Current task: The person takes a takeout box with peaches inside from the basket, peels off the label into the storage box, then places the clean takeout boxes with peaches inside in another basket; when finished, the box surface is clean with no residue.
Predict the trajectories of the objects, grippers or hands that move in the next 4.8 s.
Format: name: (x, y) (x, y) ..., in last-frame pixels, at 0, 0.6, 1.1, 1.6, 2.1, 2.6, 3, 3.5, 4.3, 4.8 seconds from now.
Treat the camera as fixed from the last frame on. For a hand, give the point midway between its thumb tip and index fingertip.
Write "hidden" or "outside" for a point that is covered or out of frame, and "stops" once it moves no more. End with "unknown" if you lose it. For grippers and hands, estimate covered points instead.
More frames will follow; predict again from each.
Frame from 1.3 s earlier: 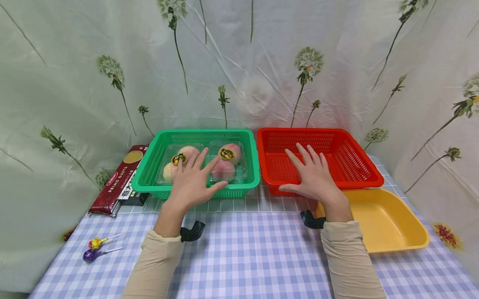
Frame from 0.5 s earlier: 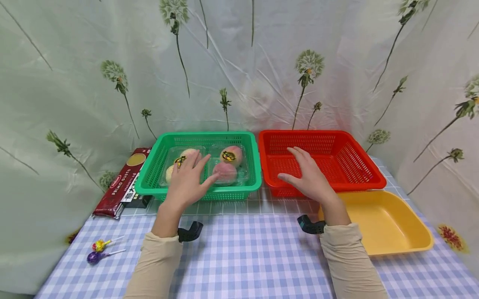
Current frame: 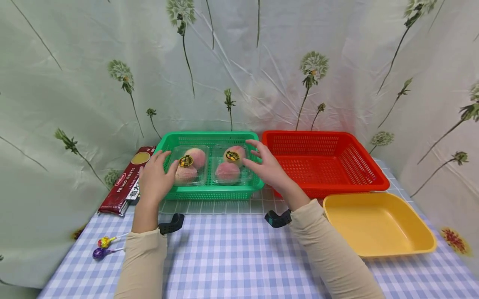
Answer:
clear plastic box of pink peaches: (231, 165) (227, 165) (223, 165) (222, 163) (221, 155) (233, 146) (247, 171) (253, 208) (254, 233) (257, 229)
round black and gold label: (232, 155) (229, 154) (225, 155) (219, 154) (216, 146) (233, 135) (247, 162) (253, 202) (252, 230) (255, 220)
left hand: (171, 157) (152, 161) (151, 161) (150, 160) (149, 160) (146, 160) (154, 155) (157, 157) (210, 180) (236, 209)
right hand: (242, 150) (231, 151) (228, 160) (230, 152) (232, 140) (249, 133) (262, 155) (262, 185) (255, 210) (256, 205)

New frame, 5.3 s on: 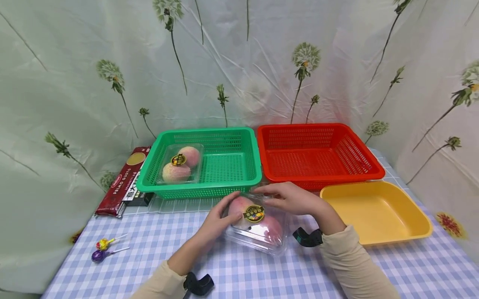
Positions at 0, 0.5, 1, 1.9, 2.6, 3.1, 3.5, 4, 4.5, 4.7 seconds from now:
clear plastic box of pink peaches: (257, 223) (261, 219) (261, 219) (263, 219) (262, 219) (263, 219) (264, 219) (265, 223) (265, 230) (266, 231)
round black and gold label: (254, 213) (261, 211) (260, 211) (311, 189) (337, 200) (337, 205) stops
left hand: (239, 203) (240, 206) (241, 209) (240, 209) (241, 208) (240, 205) (239, 203) (235, 199) (244, 212) (244, 210)
right hand: (258, 201) (263, 205) (260, 207) (308, 187) (337, 197) (341, 198) (346, 172) (358, 160) (359, 163) (361, 164)

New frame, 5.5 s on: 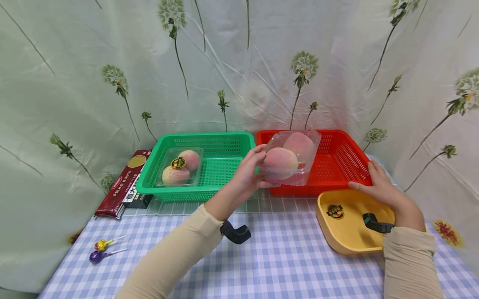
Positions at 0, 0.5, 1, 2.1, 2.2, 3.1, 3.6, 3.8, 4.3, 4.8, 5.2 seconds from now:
clear plastic box of pink peaches: (289, 158) (299, 159) (302, 164) (320, 165) stops
left hand: (267, 149) (285, 146) (292, 156) (299, 153) (295, 154) (205, 162) (156, 160) (149, 163) stops
right hand: (360, 171) (359, 171) (360, 171) (358, 170) (358, 171) (358, 171) (355, 169) (347, 164) (286, 155) (230, 161) (203, 166)

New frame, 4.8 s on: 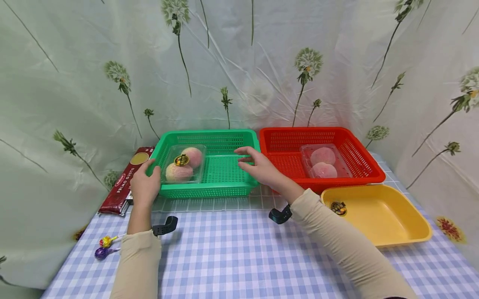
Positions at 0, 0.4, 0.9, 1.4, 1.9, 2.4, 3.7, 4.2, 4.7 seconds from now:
clear plastic box of yellow-pink peaches: (183, 164) (183, 164) (184, 165) (188, 165) (202, 163) (210, 160) (246, 191) (254, 218) (258, 221)
round black and gold label: (181, 160) (181, 160) (181, 160) (185, 161) (197, 159) (206, 151) (251, 185) (256, 214) (261, 216)
left hand: (150, 161) (150, 161) (150, 161) (150, 161) (149, 161) (149, 161) (149, 162) (149, 162) (166, 148)
right hand: (234, 158) (206, 163) (196, 163) (198, 160) (208, 155) (220, 146) (266, 172) (269, 193) (267, 197)

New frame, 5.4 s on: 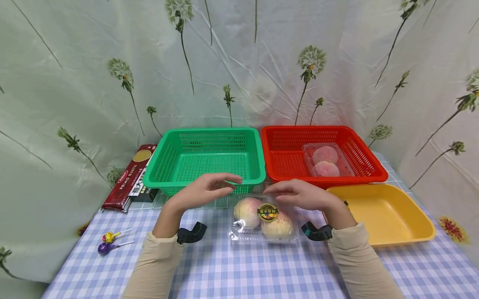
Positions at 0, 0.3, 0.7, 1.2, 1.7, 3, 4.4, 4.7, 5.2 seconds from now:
round black and gold label: (267, 213) (267, 212) (268, 209) (269, 207) (270, 210) (341, 184) (359, 207) stops
left hand: (235, 187) (242, 208) (245, 211) (247, 209) (249, 205) (249, 204) stops
right hand: (269, 199) (275, 196) (276, 197) (268, 203) (265, 206) (338, 179) (362, 202) (361, 195) (364, 162)

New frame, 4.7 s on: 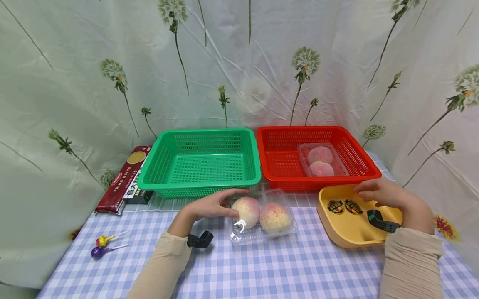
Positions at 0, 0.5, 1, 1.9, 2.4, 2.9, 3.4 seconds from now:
clear plastic box of yellow-pink peaches: (260, 217) (261, 217) (265, 221) (275, 219) (284, 210) (285, 157) (291, 152)
left hand: (243, 205) (242, 203) (247, 202) (257, 198) (262, 188) (272, 147) (286, 141)
right hand: (356, 195) (358, 161) (359, 161) (358, 166) stops

